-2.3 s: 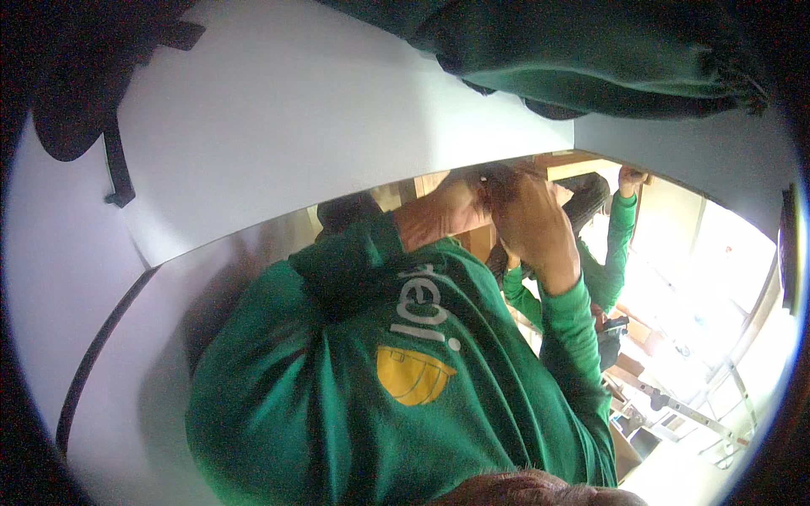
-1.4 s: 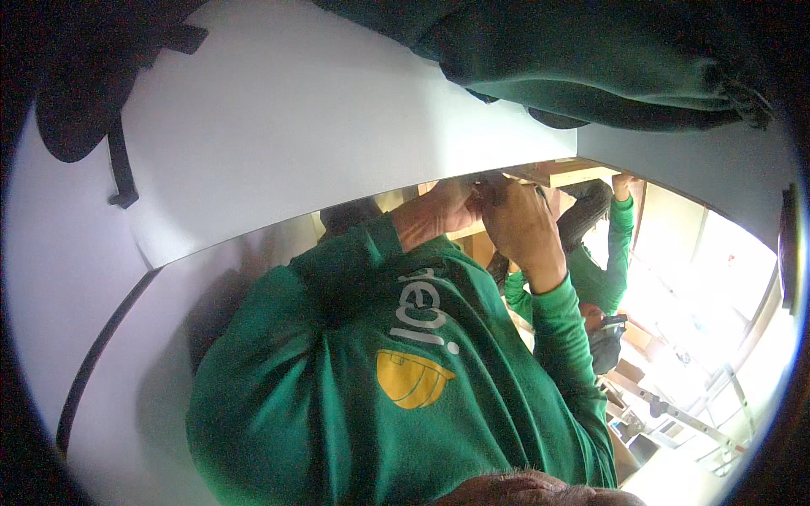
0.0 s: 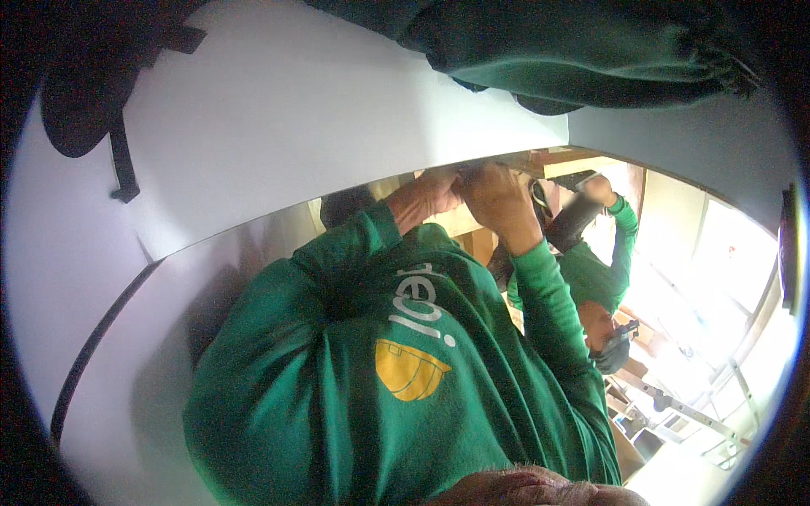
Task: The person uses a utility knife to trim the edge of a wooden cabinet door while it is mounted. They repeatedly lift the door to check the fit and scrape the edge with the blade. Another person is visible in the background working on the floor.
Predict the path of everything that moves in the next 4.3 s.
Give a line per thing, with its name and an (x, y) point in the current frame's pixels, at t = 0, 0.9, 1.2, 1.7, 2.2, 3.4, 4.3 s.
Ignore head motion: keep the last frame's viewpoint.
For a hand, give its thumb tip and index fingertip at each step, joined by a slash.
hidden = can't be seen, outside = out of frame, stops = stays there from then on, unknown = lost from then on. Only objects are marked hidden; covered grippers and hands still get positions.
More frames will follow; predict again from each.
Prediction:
chisel-like blade with yellow handle: (463, 180) (482, 185) (486, 187) (490, 187) (503, 176) (499, 189) (501, 177)
left hand: (474, 158)/(486, 159) (493, 170)/(502, 176) (494, 169)/(508, 172) (493, 174)/(513, 179) (508, 171)/(525, 177) (501, 169)/(524, 180) (503, 165)/(524, 171)
right hand: (466, 181)/(470, 176) (500, 206)/(490, 188) (498, 205)/(492, 188) (493, 205)/(493, 190) (524, 217)/(517, 184) (510, 216)/(509, 192) (518, 219)/(509, 197)

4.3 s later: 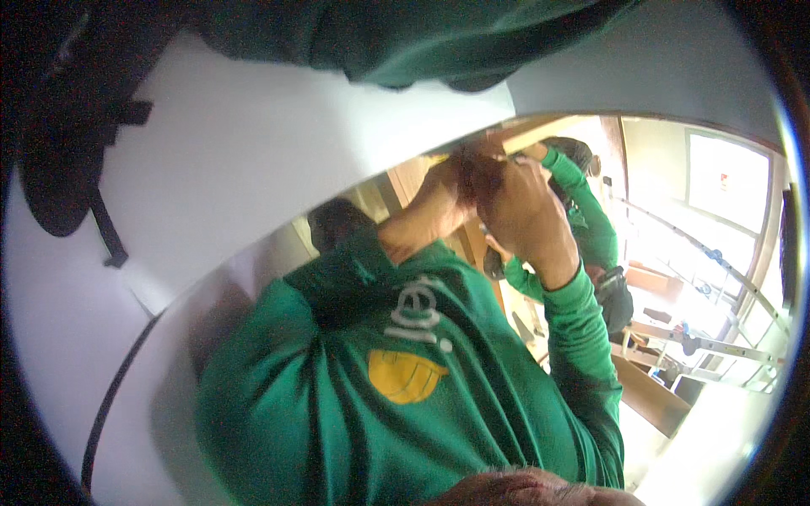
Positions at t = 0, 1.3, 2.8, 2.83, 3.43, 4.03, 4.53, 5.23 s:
chisel-like blade with yellow handle: (466, 167) (472, 169) (465, 175) (467, 172) (465, 164) (437, 181) (442, 195) (472, 285)
left hand: (465, 154)/(488, 154) (468, 162)/(492, 166) (454, 162)/(477, 167) (452, 163)/(477, 167) (468, 155)/(488, 157) (445, 164)/(456, 163) (407, 180)/(408, 193) (407, 162)/(400, 129)
right hand: (491, 204)/(477, 184) (492, 211)/(479, 183) (468, 189)/(472, 182) (470, 191)/(474, 183) (474, 182)/(480, 177) (453, 189)/(454, 180) (447, 206)/(446, 196) (481, 291)/(470, 286)

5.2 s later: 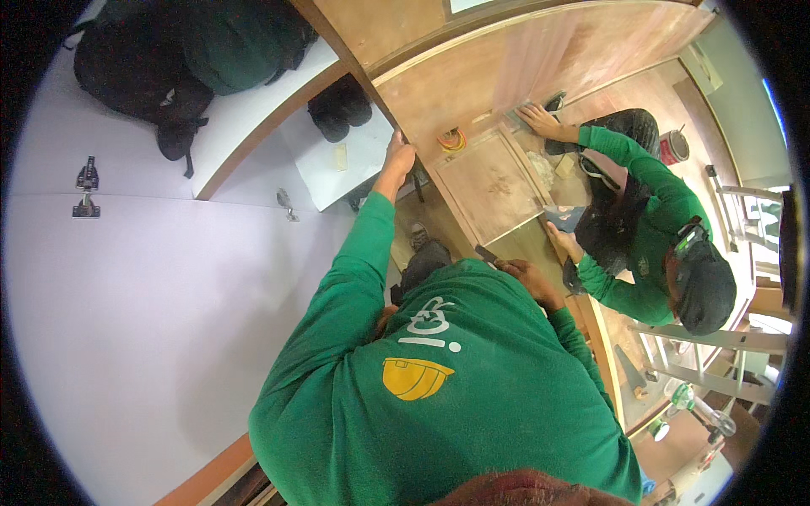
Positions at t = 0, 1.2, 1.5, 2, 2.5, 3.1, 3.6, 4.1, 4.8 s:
chisel-like blade with yellow handle: (496, 262) (498, 276) (507, 282) (509, 292) (513, 288) (500, 299) stops
brown cabinet door with white inner face: (158, 316) (197, 325) (191, 335) (256, 193) (219, 116) (195, 117) (202, 109) (204, 105) (214, 105)
left hand: (414, 147)/(408, 125) (151, 468)/(144, 474) (155, 479)/(145, 490) unknown
right hand: (504, 266)/(498, 266) (497, 278)/(504, 284) (506, 279)/(515, 294) (510, 291)/(513, 299) (511, 292)/(511, 292) (500, 299)/(500, 306) stops

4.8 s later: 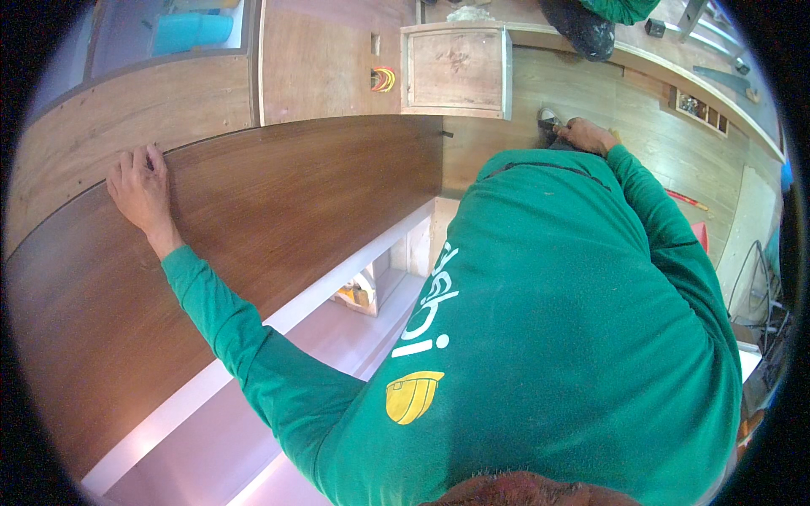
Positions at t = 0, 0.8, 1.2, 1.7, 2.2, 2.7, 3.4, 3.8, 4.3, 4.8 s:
brown cabinet door with white inner face: (228, 240) (226, 243) (240, 221) (294, 219) (299, 223) (298, 219) (313, 218) (276, 246) (331, 226) (366, 334)
left hand: (149, 145)/(142, 153) (155, 144)/(147, 150) (185, 143)/(173, 142) (211, 144)/(200, 150) (221, 147)/(202, 142) (223, 146)/(205, 137) (246, 134)/(238, 126) (272, 139)/(252, 131) (373, 176)/(354, 182) (416, 260)/(419, 277)
right hand: (558, 129)/(570, 136) (565, 130)/(576, 137) (559, 127)/(571, 130) (577, 109)/(587, 110) (579, 98)/(584, 99) (584, 96)/(585, 96) (594, 101)/(591, 100) (593, 92)/(585, 90) (586, 57)/(570, 56) (544, 11)/(532, 9)

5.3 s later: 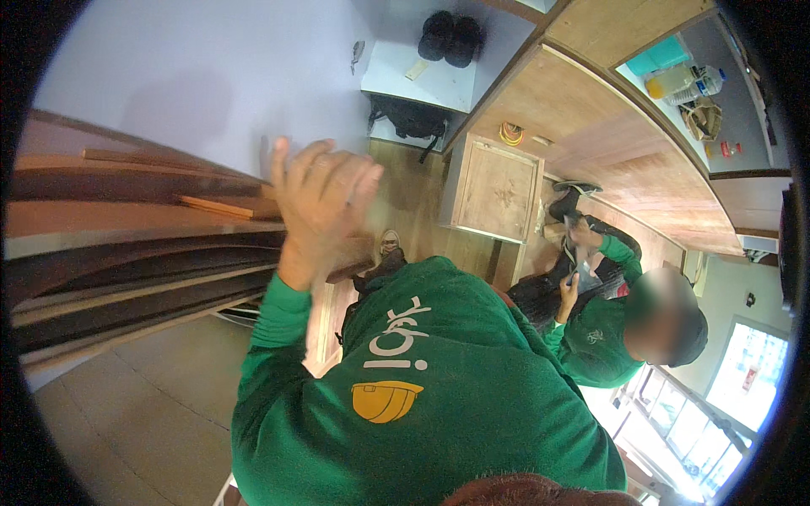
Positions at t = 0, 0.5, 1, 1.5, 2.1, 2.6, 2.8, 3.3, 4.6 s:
chisel-like blade with yellow handle: hidden hidden (473, 255) (496, 225) (528, 109) (521, 98) (518, 96) (519, 92) (519, 84)
brown cabinet door with white inner face: (209, 82) outside stops
left hand: (375, 171)/(364, 163) (439, 394)/(459, 386) (525, 88)/(510, 54) (515, 100)/(510, 72) (513, 95)/(534, 121) (514, 91)/(528, 96) (517, 92)/(532, 100) (517, 84)/(529, 92) (516, 80)/(528, 88)
right hand: (567, 274)/(574, 270) (470, 288)/(477, 285) (476, 259)/(477, 264) (497, 238)/(497, 242) (533, 124)/(539, 112) (517, 96)/(526, 94) (514, 93)/(525, 90) (516, 93)/(525, 89) (518, 83)/(525, 84)

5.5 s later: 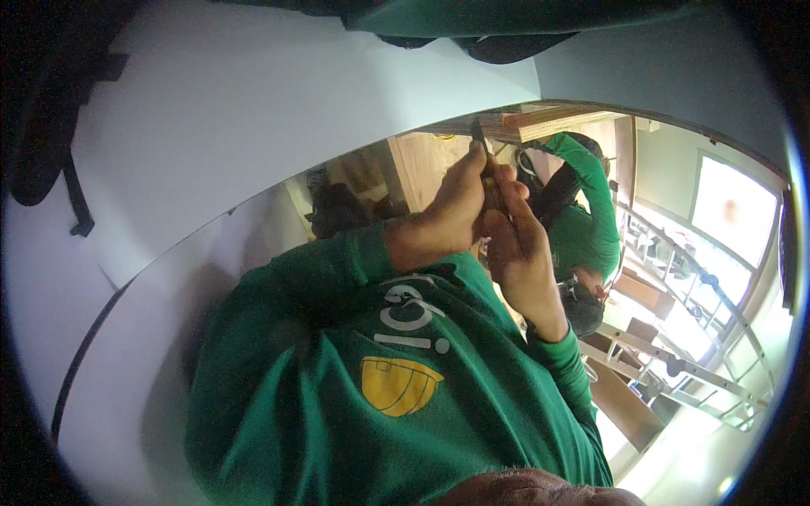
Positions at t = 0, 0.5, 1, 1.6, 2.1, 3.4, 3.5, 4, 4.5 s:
chisel-like blade with yellow handle: (487, 175) (479, 174) (472, 171) (467, 170) (472, 190) (469, 173) (474, 171) (449, 159) (468, 177)
left hand: (475, 152)/(499, 179) (462, 141)/(492, 162) (457, 140)/(482, 162) (460, 145)/(480, 168) (459, 156)/(482, 179) (459, 155)/(483, 168) (460, 164)/(486, 173) (445, 137)/(466, 150) (452, 158)/(477, 163)
right hand: (495, 226)/(502, 184) (482, 210)/(487, 170) (474, 207)/(475, 173) (477, 216)/(480, 178) (474, 202)/(479, 166) (477, 205)/(469, 176) (479, 214)/(474, 183) (465, 187)/(457, 157) (473, 213)/(469, 178)

